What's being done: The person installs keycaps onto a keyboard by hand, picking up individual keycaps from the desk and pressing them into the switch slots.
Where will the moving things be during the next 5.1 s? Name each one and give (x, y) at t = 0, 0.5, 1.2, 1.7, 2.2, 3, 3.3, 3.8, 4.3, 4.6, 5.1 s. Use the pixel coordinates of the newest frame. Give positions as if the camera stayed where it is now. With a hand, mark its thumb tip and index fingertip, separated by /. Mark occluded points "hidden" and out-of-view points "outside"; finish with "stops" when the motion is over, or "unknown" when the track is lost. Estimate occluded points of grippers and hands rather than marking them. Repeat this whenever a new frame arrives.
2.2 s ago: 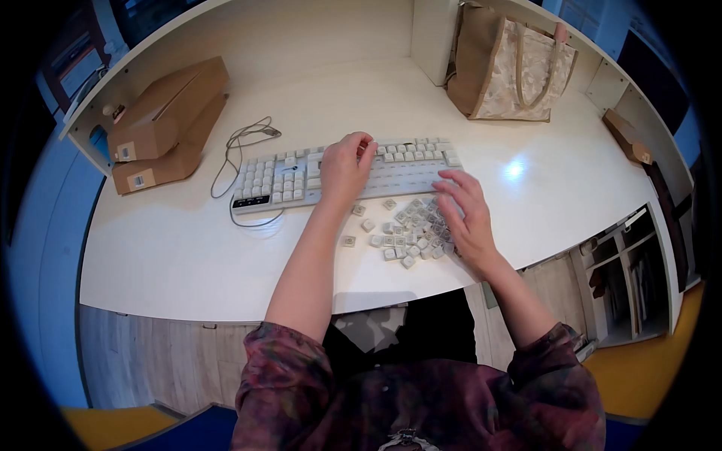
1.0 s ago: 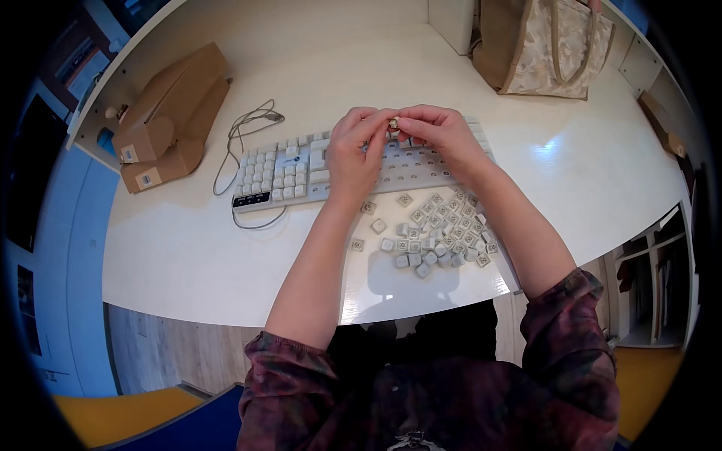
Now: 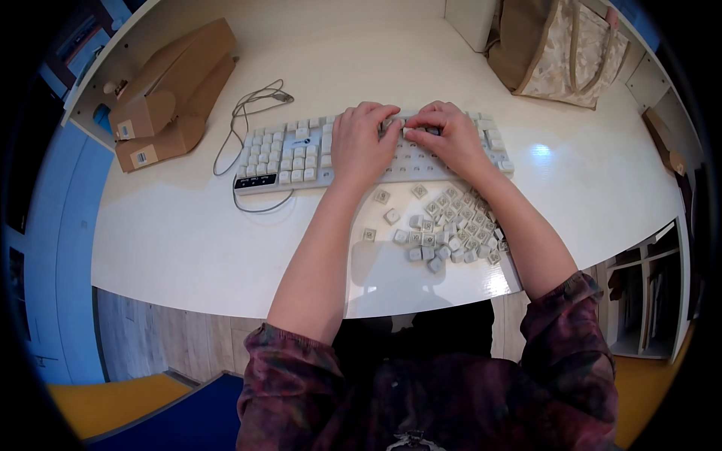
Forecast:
white keycap: (406, 132) (401, 132) (408, 132) (434, 129) (434, 118) (449, 118) (447, 118) (443, 119) (462, 124) stops
white keycap: (419, 192) (419, 192) (419, 192) (419, 192) (419, 192) (419, 192) (419, 192) (419, 192) (419, 192) (419, 192) (423, 170)
left hand: (398, 125)/(394, 114) (393, 122)/(393, 114) (400, 128)/(394, 118) (407, 134)/(392, 111) (410, 133)/(391, 108) (410, 130)/(390, 108) (411, 130)/(390, 109) (408, 133)/(390, 106) (408, 136)/(394, 108) (397, 136)/(393, 103) (420, 176)/(424, 167)
right hand: (411, 135)/(411, 125) (409, 134)/(408, 125) (406, 136)/(409, 128) (416, 134)/(409, 110) (421, 127)/(414, 104) (407, 129)/(410, 127) (406, 130)/(409, 128) (410, 132)/(407, 123) (424, 116)/(417, 105) (424, 115)/(415, 106) (424, 120)/(415, 111)

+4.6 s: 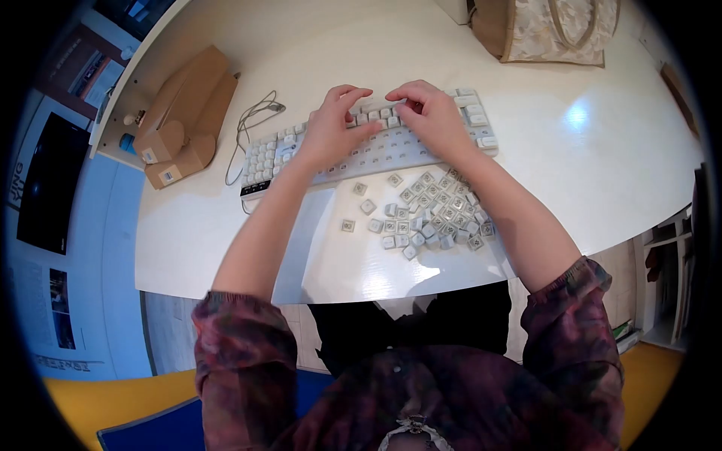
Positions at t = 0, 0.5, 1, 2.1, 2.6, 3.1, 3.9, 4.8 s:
white keycap: (394, 179) (397, 161) (376, 124) (375, 122) (372, 122) (362, 121) stops
left hand: (378, 131)/(372, 98) (394, 168)/(399, 158) (368, 122)/(369, 117) (369, 135)/(368, 115) (368, 136)/(366, 118) (360, 129)/(357, 119) stops
right hand: (398, 106)/(390, 98) (399, 110)/(390, 103) (381, 129)/(373, 118) (382, 129)/(374, 114) (382, 129)/(376, 114) (380, 125)/(378, 114) (379, 136)/(365, 122) (380, 138)/(370, 127)

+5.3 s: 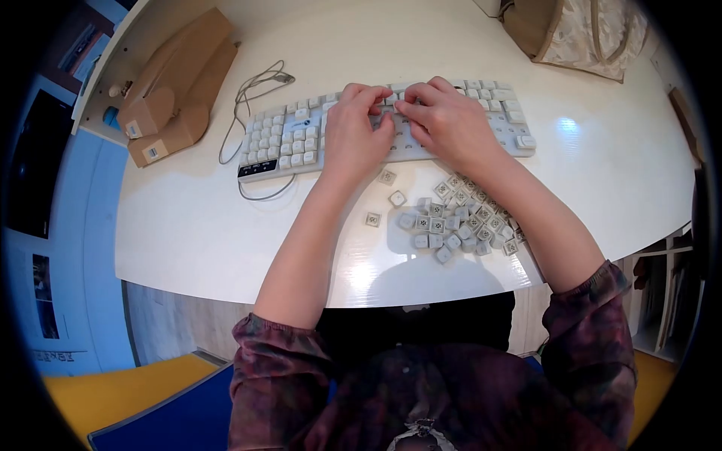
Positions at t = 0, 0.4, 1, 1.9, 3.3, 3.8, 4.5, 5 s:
right hand: (414, 125)/(405, 111) (416, 117)/(408, 107) (422, 107)/(413, 99) (419, 112)/(407, 104) (415, 106)/(407, 95) (418, 111)/(404, 102) stops

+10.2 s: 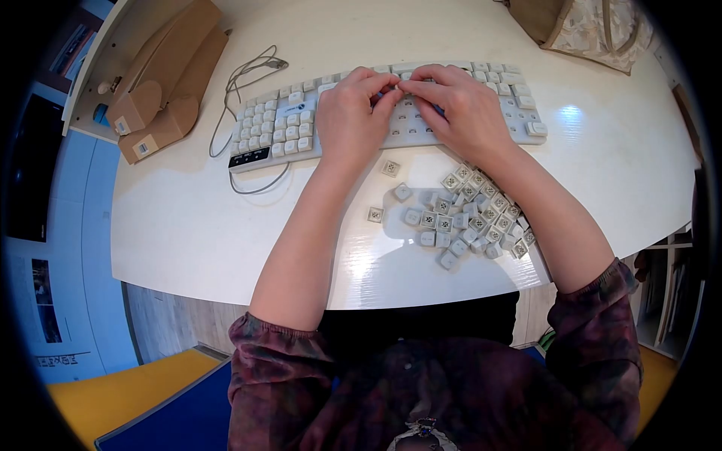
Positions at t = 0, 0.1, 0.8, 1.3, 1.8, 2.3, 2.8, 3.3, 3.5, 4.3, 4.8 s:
right hand: (423, 100)/(413, 90) (423, 101)/(413, 90) (420, 102)/(409, 93) (424, 110)/(410, 91) (427, 108)/(408, 80) (429, 103)/(415, 75) (428, 103)/(414, 79) (427, 104)/(413, 88) stops

